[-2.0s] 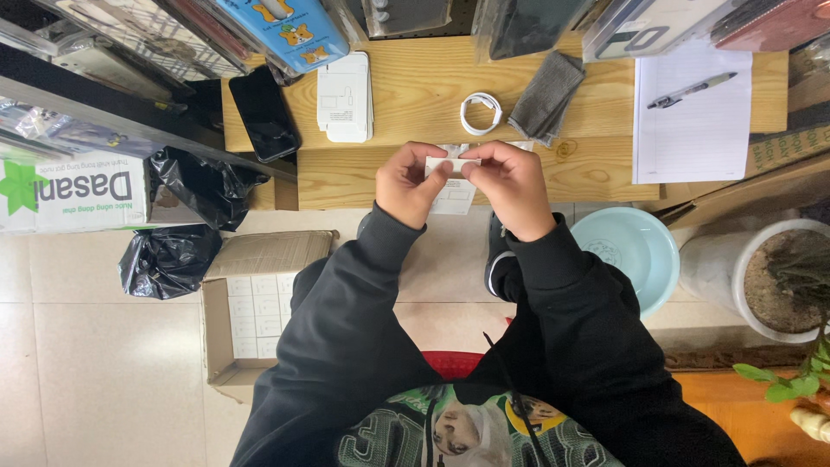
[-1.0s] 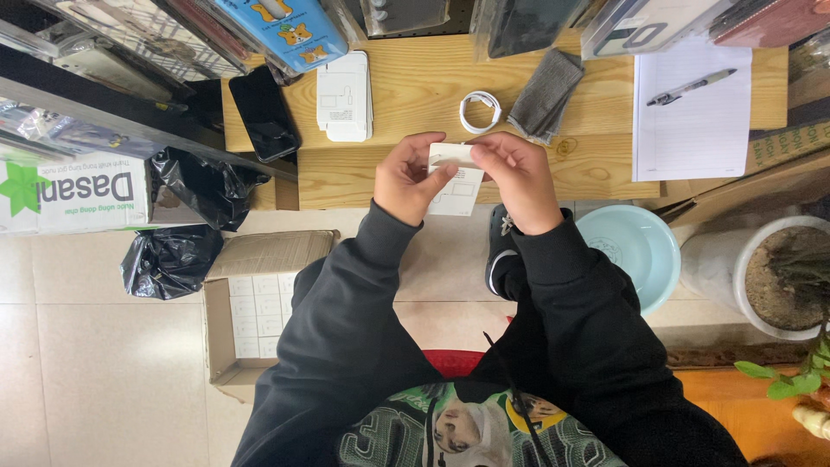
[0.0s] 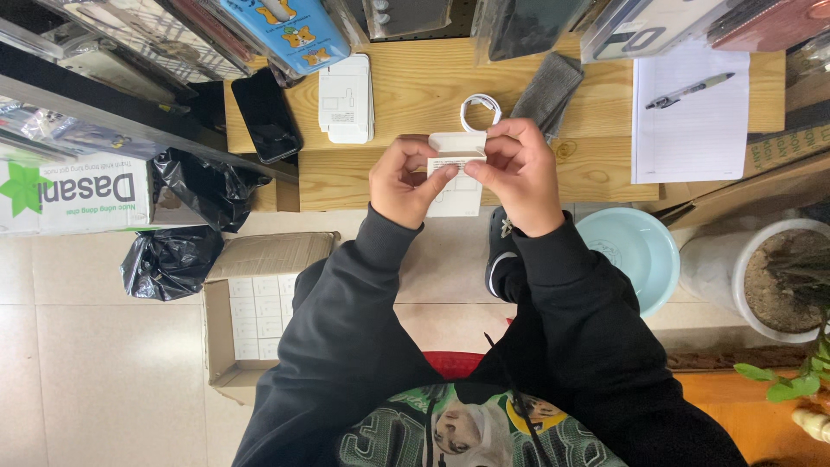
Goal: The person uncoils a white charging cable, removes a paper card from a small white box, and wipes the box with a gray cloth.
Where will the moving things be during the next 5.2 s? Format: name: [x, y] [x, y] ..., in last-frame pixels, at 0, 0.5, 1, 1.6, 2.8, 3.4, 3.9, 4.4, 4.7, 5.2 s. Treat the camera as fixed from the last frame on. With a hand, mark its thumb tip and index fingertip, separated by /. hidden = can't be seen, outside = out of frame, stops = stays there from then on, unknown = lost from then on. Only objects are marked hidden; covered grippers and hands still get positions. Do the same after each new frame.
small white box: [455, 182] [452, 196] [453, 200] [454, 194] [465, 155] [455, 179] [462, 190] [457, 180] [472, 199] [470, 203]
left hand: [452, 167]/[430, 153] [447, 177]/[430, 170] [449, 181]/[416, 165] [457, 180]/[446, 162] [480, 179]/[447, 129] [474, 213]/[458, 164] [479, 232]/[462, 172] [475, 228]/[457, 164] [485, 243]/[472, 179] [480, 206]/[483, 194]
right hand: [463, 168]/[485, 133] [463, 180]/[483, 171] [459, 185]/[490, 160] [462, 183]/[472, 156] [473, 159]/[479, 144] [455, 206]/[461, 172] [486, 224]/[464, 177] [496, 245]/[460, 198] [523, 204]/[478, 169] [477, 204]/[472, 136]

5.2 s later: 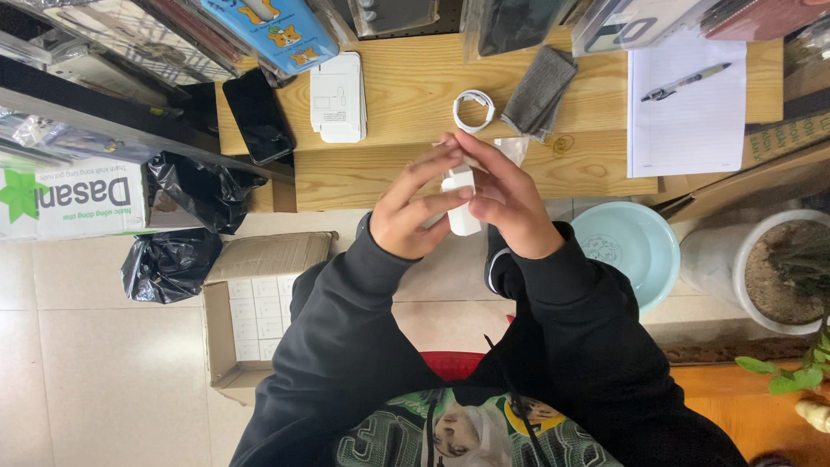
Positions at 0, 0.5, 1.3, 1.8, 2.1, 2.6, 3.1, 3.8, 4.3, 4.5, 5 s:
small white box: [460, 201] [462, 192] [451, 153] [456, 152] [456, 161] [450, 151] [416, 144] [442, 158] [441, 162] stops
coiled white charging cable: [472, 110] [472, 110] [472, 110] [472, 110] [472, 110] [472, 110] [473, 111] [480, 110] [478, 116] [503, 123] [508, 132]
left hand: [470, 205]/[472, 192] [469, 197]/[470, 181] [449, 175]/[437, 121] [458, 177]/[444, 125] [461, 175]/[450, 138] [452, 175]/[435, 121] [443, 171]/[404, 107] [457, 195]/[431, 135] [460, 189]/[429, 141] [451, 179]/[429, 147] [453, 179]/[440, 152]
right hand: [467, 202]/[461, 133] [474, 176]/[452, 134] [484, 146]/[482, 133] [493, 133]/[492, 122] [481, 144]/[477, 132] [499, 131]/[498, 117] [475, 144]/[479, 128] [509, 117]/[497, 108] [484, 143]/[492, 108] [486, 145]/[499, 119] [483, 152]/[495, 110]

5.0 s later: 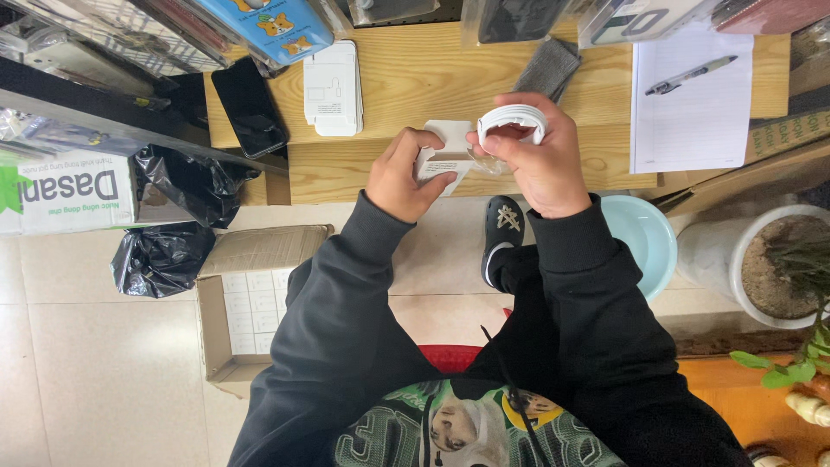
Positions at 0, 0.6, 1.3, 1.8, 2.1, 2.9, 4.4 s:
small white box: [445, 161] [449, 174] [449, 185] [450, 184] [449, 183] [441, 162] [435, 169]
coiled white charging cable: [511, 126] [495, 120] [479, 139] [480, 143] [479, 145] [473, 146] [461, 160]
left hand: [453, 174]/[439, 145] [456, 188]/[434, 148] [463, 193]/[441, 145] [462, 193]/[442, 144] [461, 192]/[442, 143] [461, 185]/[442, 129] [450, 198]/[447, 128]
right hand: [484, 146]/[497, 102] [509, 117]/[495, 117] [486, 133]/[473, 123] [499, 133]/[481, 110] [489, 139]/[473, 113] [493, 134]/[484, 112] [475, 184]/[473, 133]

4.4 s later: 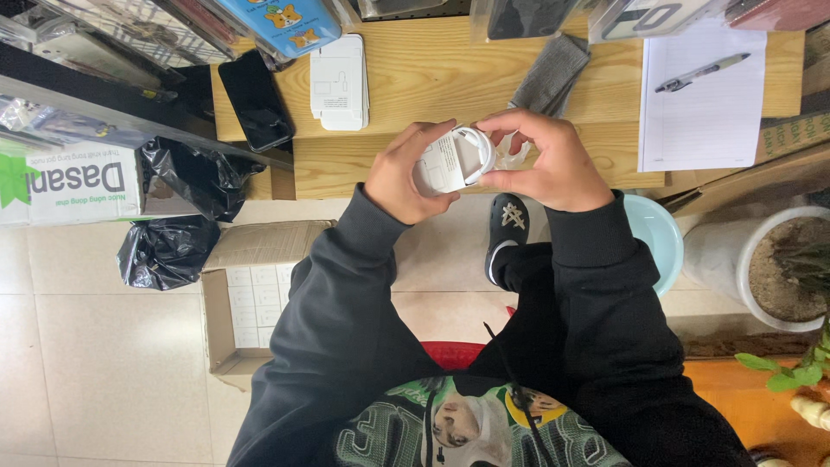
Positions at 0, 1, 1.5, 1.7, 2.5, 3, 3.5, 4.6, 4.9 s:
small white box: [442, 163] [444, 161] [447, 163] [448, 163] [456, 166] [453, 156] [451, 165] [457, 174] [462, 178]
coiled white charging cable: [468, 154] [464, 155] [463, 156] [464, 157] [456, 159] [451, 160] hidden hidden hidden
left hand: [456, 194]/[455, 123] [456, 183]/[451, 121] [459, 184]/[457, 125] [463, 182]/[459, 125] [469, 183]/[460, 127] [457, 172]/[438, 146] [456, 172]/[429, 145] [463, 175]/[439, 139] [468, 173]/[455, 158]
right hand: [483, 179]/[481, 128] [475, 166]/[471, 139] [469, 170]/[467, 147] [469, 172]/[466, 147] [473, 158]/[460, 144] [468, 168]/[484, 104] [466, 157]/[473, 140] [475, 149]/[479, 138] [481, 152]/[482, 142]

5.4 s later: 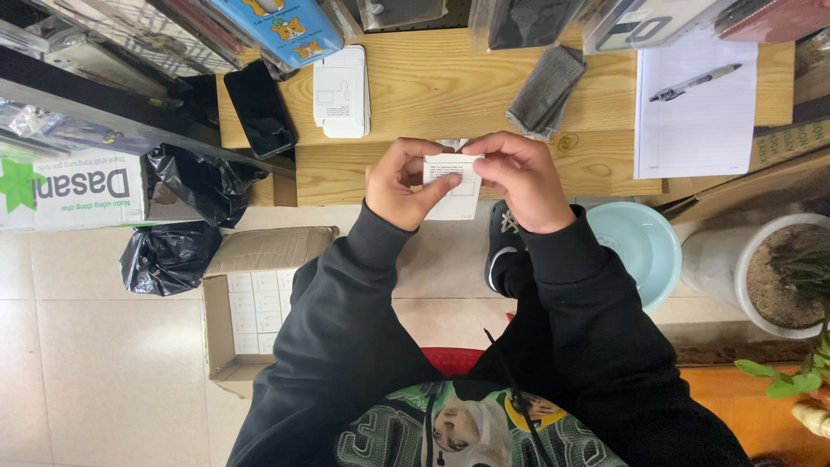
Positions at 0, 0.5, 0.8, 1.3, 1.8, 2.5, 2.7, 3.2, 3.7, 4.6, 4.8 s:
small white box: [453, 185] [447, 181] [447, 182] [452, 158] [452, 160] [445, 153] [446, 141] [467, 145] [452, 162] [426, 152] [425, 147]
left hand: [455, 178]/[435, 156] [455, 174]/[436, 147] [452, 171]/[436, 152] [454, 164]/[444, 146] [458, 175]/[444, 148] [439, 189]/[403, 108] [452, 190]/[400, 101] [451, 174]/[424, 127] [428, 146]/[477, 153] [407, 132]/[430, 133] [409, 129]/[427, 126]
right hand: [472, 165]/[468, 153] [464, 169]/[464, 146] [466, 167]/[470, 150] [459, 164]/[469, 137] [460, 156]/[464, 143] [465, 178]/[459, 193] [472, 164]/[467, 184] [486, 146]/[508, 160] [476, 147]/[481, 123] [574, 70]/[581, 67] [557, 82]/[579, 75]

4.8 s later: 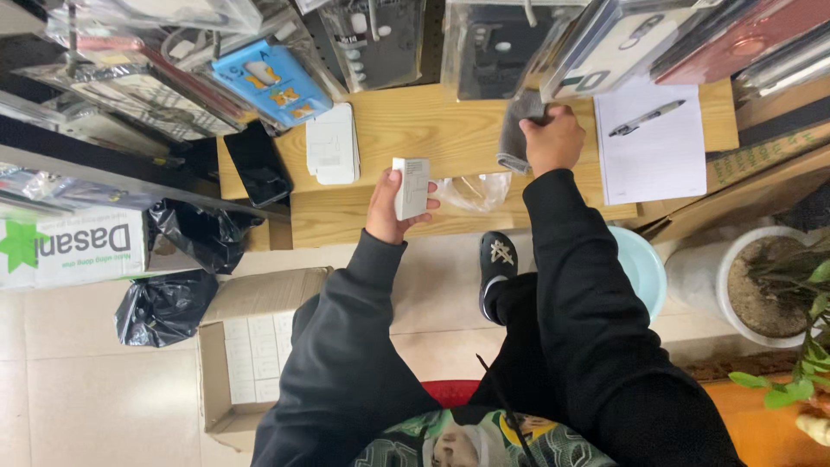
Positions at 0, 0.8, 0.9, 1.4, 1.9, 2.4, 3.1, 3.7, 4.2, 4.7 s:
small white box: [411, 188] [415, 185] [409, 178] [419, 221] [414, 180] [392, 178] [387, 155] [422, 211] [431, 202] [428, 211]
folded gray cloth: [520, 131] [464, 184] [422, 209] [406, 208] [415, 196] [438, 195] [387, 214] [428, 200] [443, 190] [428, 221]
left hand: [395, 173]/[412, 170] [391, 168]/[418, 148] [387, 165]/[414, 143] [426, 199]/[419, 172] [406, 177]/[427, 160] [363, 167]/[397, 142] [362, 156]/[393, 134] [424, 204]/[434, 176] [426, 211]/[434, 179] [427, 200]/[431, 179]
right hand: [527, 125]/[546, 118] [468, 187]/[472, 184] [438, 199]/[433, 196] [430, 200]/[419, 176] [417, 213]/[400, 203] [455, 194]/[454, 183] [402, 237]/[386, 224] [452, 192]/[439, 173] [457, 184]/[445, 173] [444, 203]/[435, 186]

